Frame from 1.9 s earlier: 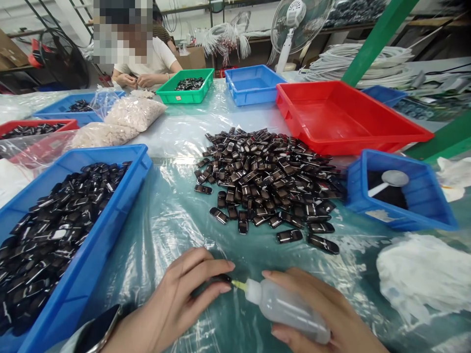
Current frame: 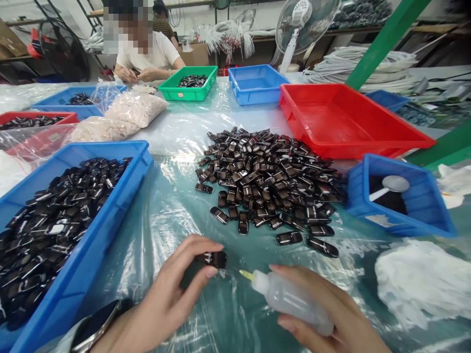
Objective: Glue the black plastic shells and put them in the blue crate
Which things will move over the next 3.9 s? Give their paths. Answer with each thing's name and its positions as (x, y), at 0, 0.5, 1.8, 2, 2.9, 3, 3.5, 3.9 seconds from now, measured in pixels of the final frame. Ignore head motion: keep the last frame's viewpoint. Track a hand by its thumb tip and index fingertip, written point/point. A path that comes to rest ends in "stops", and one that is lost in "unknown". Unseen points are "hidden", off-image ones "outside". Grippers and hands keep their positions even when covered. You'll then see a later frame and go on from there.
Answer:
translucent glue bottle: (290, 300) (273, 244) (269, 244) stops
black plastic shell: (213, 259) (195, 236) (209, 255) (217, 268) (224, 294) (224, 294) (217, 307) hidden
left hand: (210, 264)/(222, 249) (199, 237)/(204, 230) (211, 261)/(219, 250) (219, 275)/(230, 265) (228, 300)/(238, 292) (228, 300)/(238, 293) (233, 317)/(247, 306) unknown
right hand: (281, 310)/(271, 272) (274, 254)/(279, 228) (238, 281)/(225, 284) (243, 293)/(230, 297) (239, 308)/(246, 313) (238, 306)/(245, 308) (238, 318)/(235, 309) (310, 293)/(337, 270)

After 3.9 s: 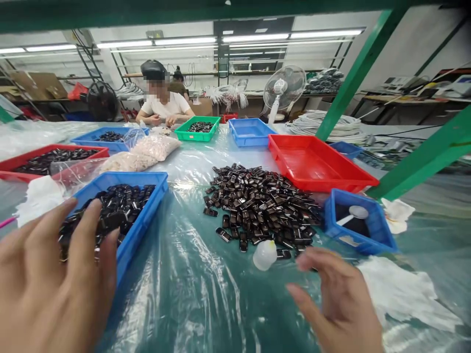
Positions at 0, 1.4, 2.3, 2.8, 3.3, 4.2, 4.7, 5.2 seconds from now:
translucent glue bottle: (265, 255) (263, 270) (265, 269) (272, 285) (273, 289) (277, 291) stops
black plastic shell: (224, 234) (226, 234) (220, 278) (217, 263) (221, 267) (229, 284) stops
right hand: (290, 279)/(303, 259) (261, 276)/(258, 260) (262, 279)/(262, 260) (269, 294)/(261, 267) (271, 299)/(259, 269) (268, 312)/(260, 275) (266, 307)/(261, 275) (268, 311)/(263, 276)

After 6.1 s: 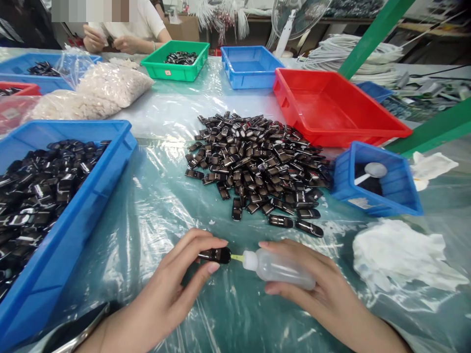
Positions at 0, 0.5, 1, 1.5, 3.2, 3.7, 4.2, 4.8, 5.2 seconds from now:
translucent glue bottle: (279, 268) (279, 269) (273, 220) (268, 219) (268, 219) (268, 219) (268, 219) (264, 227) (265, 261)
black plastic shell: (216, 255) (216, 255) (187, 222) (189, 224) hidden hidden hidden hidden hidden
black plastic shell: (194, 174) (194, 174) (194, 174) (194, 174) (194, 174) hidden hidden (185, 247) (189, 237)
left hand: (212, 258)/(228, 246) (209, 259)/(228, 248) (188, 225)/(195, 215) (190, 227)/(199, 216) unknown
right hand: (264, 281)/(259, 249) (265, 282)/(259, 249) (270, 227)/(270, 207) (218, 235)/(205, 222) unknown

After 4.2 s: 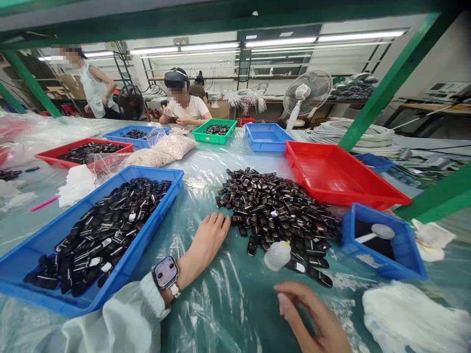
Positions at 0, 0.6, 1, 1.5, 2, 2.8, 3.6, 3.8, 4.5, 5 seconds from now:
translucent glue bottle: (277, 256) (275, 261) (275, 286) (270, 296) (270, 296) (266, 289) stops
black plastic shell: hidden (213, 267) (218, 258) (217, 262) (216, 263) (222, 274) (222, 274) (222, 277) stops
left hand: (230, 231)/(231, 219) (230, 262)/(220, 278) (224, 257)/(233, 253) (225, 266)/(226, 259) (222, 267)/(225, 260) (230, 283)/(234, 272) (229, 284)/(234, 267) (229, 281)/(235, 277) (228, 288)/(235, 281) (228, 286)/(235, 279)
right hand: (287, 288)/(280, 283) (275, 270)/(278, 254) (272, 292)/(268, 273) (269, 312)/(262, 280) (269, 311)/(261, 278) (271, 305)/(257, 276) (272, 305)/(258, 276) (271, 305)/(258, 277) stops

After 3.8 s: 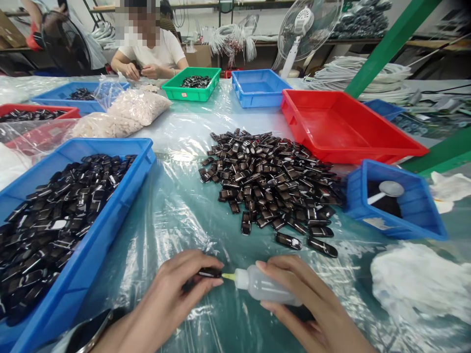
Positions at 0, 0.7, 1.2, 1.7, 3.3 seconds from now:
translucent glue bottle: (267, 284) (268, 285) (267, 285) (275, 251) (265, 253)
black plastic shell: (209, 273) (211, 274) (211, 275) (194, 238) (218, 292)
left hand: (219, 276)/(226, 268) (218, 285)/(227, 275) (218, 283)/(226, 272) (192, 235)/(203, 247) (216, 296)/(232, 284)
right hand: (272, 295)/(256, 267) (272, 291)/(255, 268) (270, 294)/(255, 270) (275, 258)/(277, 234) (231, 291)/(237, 298)

